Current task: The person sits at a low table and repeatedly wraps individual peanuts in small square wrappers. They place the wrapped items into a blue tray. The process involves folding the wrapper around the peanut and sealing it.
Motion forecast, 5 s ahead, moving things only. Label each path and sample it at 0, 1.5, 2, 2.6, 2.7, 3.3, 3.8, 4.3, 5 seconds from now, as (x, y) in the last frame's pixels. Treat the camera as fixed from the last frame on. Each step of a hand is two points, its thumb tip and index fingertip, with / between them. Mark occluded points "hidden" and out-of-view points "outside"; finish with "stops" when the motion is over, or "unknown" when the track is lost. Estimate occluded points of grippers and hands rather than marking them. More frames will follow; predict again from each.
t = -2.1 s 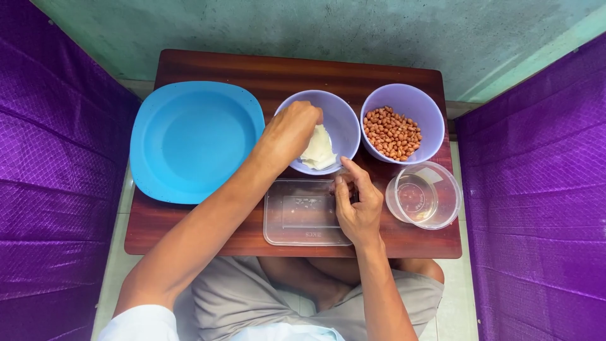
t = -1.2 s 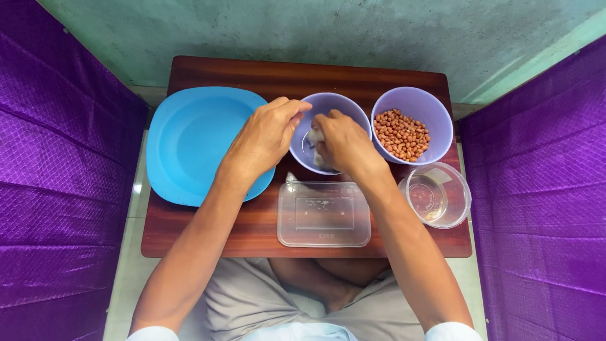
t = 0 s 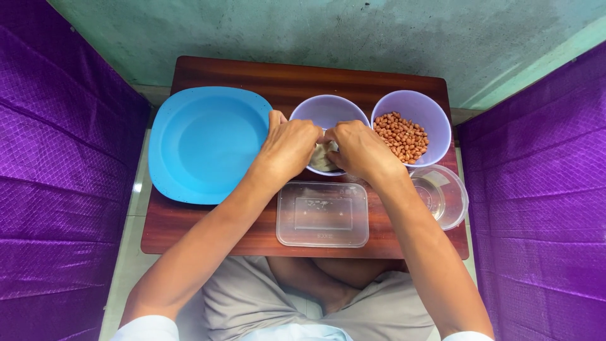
small white square wrapper: hidden (323, 138) (324, 147) (325, 214) (321, 215) (324, 216) stops
left hand: (310, 146)/(311, 149) (312, 137)/(315, 124) (313, 140)/(324, 135) (307, 222)/(313, 214) (311, 224)/(316, 216) (317, 228)/(318, 223) (376, 149)/(383, 146) (378, 128)/(385, 127) (376, 128)/(384, 124)
right hand: (334, 155)/(331, 148) (332, 135)/(318, 116) (340, 127)/(328, 107) (337, 223)/(334, 214) (329, 225)/(330, 220) (332, 227)/(332, 227) (388, 153)/(390, 125) (409, 127)/(396, 113) (398, 133)/(393, 128)

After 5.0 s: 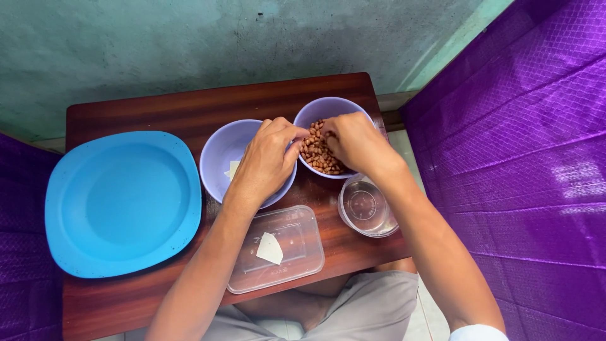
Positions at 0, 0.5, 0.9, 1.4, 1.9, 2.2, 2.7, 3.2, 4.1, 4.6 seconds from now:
single peanut: hidden hidden hidden (334, 128) (329, 148) (300, 250) hidden hidden hidden hidden
left hand: (299, 146)/(307, 139) (300, 146)/(307, 139) (298, 146)/(307, 139) (300, 147)/(309, 139) (303, 154)/(311, 145) (281, 246)/(287, 240) (271, 265)/(272, 258) (273, 267)/(272, 258) (273, 263)/(270, 260) (269, 266)/(267, 257)
right hand: (330, 141)/(325, 136) (335, 140)/(330, 134) (326, 134)/(326, 134) (338, 131)/(332, 129) (337, 151)/(330, 144) (309, 248)/(298, 247) (289, 261)/(281, 259) (284, 261)/(279, 258) (282, 264)/(279, 262) (282, 264)/(276, 262)

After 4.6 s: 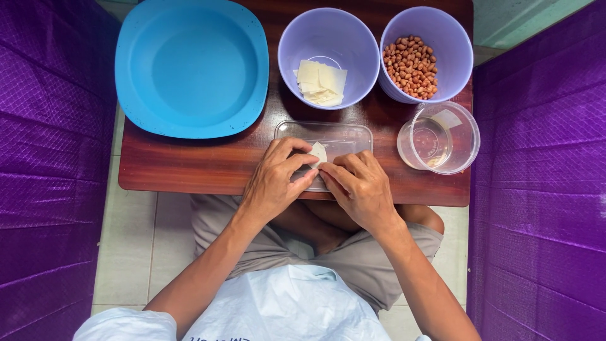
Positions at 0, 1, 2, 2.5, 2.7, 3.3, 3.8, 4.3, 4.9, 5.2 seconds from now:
small white square wrapper: (318, 154) (318, 154) (323, 151) (326, 150) (326, 148) (327, 148) (323, 147) (329, 149) (334, 166) (333, 170)
left hand: (315, 171)/(315, 163) (316, 169)/(314, 166) (318, 163)/(314, 161) (317, 161)/(318, 156) (317, 160)/(318, 156) (319, 158)/(320, 152) (318, 166)/(321, 166) (329, 156)/(336, 160) (338, 164)/(332, 183) (338, 168)/(333, 186)
right hand: (328, 173)/(324, 169) (326, 168)/(323, 166) (327, 164)/(325, 161) (327, 159)/(328, 158) (328, 158)/(329, 155) (328, 159)/(329, 155) (330, 154)/(332, 152) (334, 159)/(336, 153) (350, 161)/(346, 153) (347, 167)/(345, 160)

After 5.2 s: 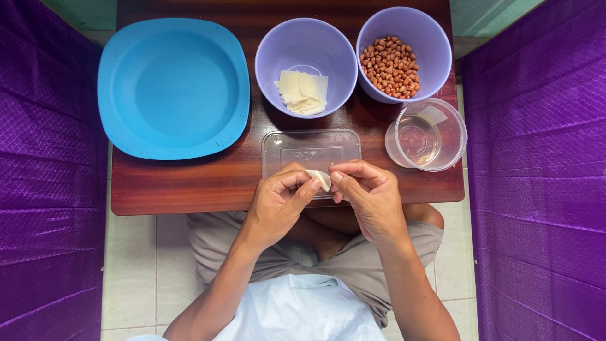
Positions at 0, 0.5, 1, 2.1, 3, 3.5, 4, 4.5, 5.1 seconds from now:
small white square wrapper: (320, 180) (321, 181) (320, 181) (322, 178) (311, 188) (288, 199) (208, 170) (197, 130) (202, 128)
left hand: (323, 179)/(320, 197) (323, 181)/(321, 192) (325, 183)/(324, 188) (327, 184)/(324, 183) (317, 198)/(303, 188) (297, 211)/(291, 202) (195, 176)/(184, 164) (191, 134)/(192, 130) (197, 135)/(197, 133)
right hand: (335, 175)/(332, 168) (334, 177)/(328, 174) (327, 185)/(325, 178) (329, 187)/(329, 180) (313, 196)/(306, 191) (295, 203)/(286, 199) (216, 176)/(220, 172) (213, 127)/(214, 128) (215, 126)/(209, 128)

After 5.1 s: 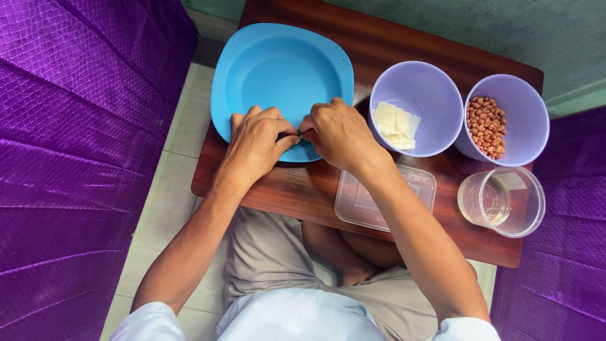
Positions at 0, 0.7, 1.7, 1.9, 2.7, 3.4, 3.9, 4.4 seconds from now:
small white square wrapper: (301, 135) (299, 138) (306, 136) (307, 135) (296, 133) (362, 176) (398, 197) (406, 201)
left hand: (296, 141)/(294, 138) (290, 131)/(292, 134) (335, 118)/(337, 117) (300, 138)/(302, 133) (289, 125)/(294, 119) (361, 175)/(361, 163) (400, 200)/(401, 182) (394, 203)/(400, 193)
right hand: (313, 136)/(307, 137) (320, 127)/(313, 131) (425, 123)/(415, 112) (394, 133)/(384, 125) (343, 160)/(332, 149) (377, 180)/(370, 166) (409, 201)/(409, 190) (422, 199)/(418, 191)

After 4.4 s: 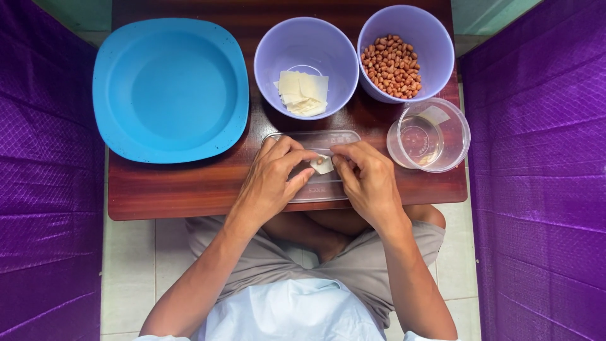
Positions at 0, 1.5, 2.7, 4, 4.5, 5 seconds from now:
small white square wrapper: (323, 165) (321, 160) (318, 155) stops
left hand: (313, 170)/(316, 159) (308, 172)/(307, 169) (312, 172)/(313, 168) (309, 171)/(310, 169) (311, 171)/(312, 169) (311, 172)/(311, 164)
right hand: (337, 158)/(331, 151) (344, 158)/(342, 157) (320, 169)/(321, 169) (318, 174)/(317, 170) (321, 176)/(316, 173) (321, 168)/(320, 167)

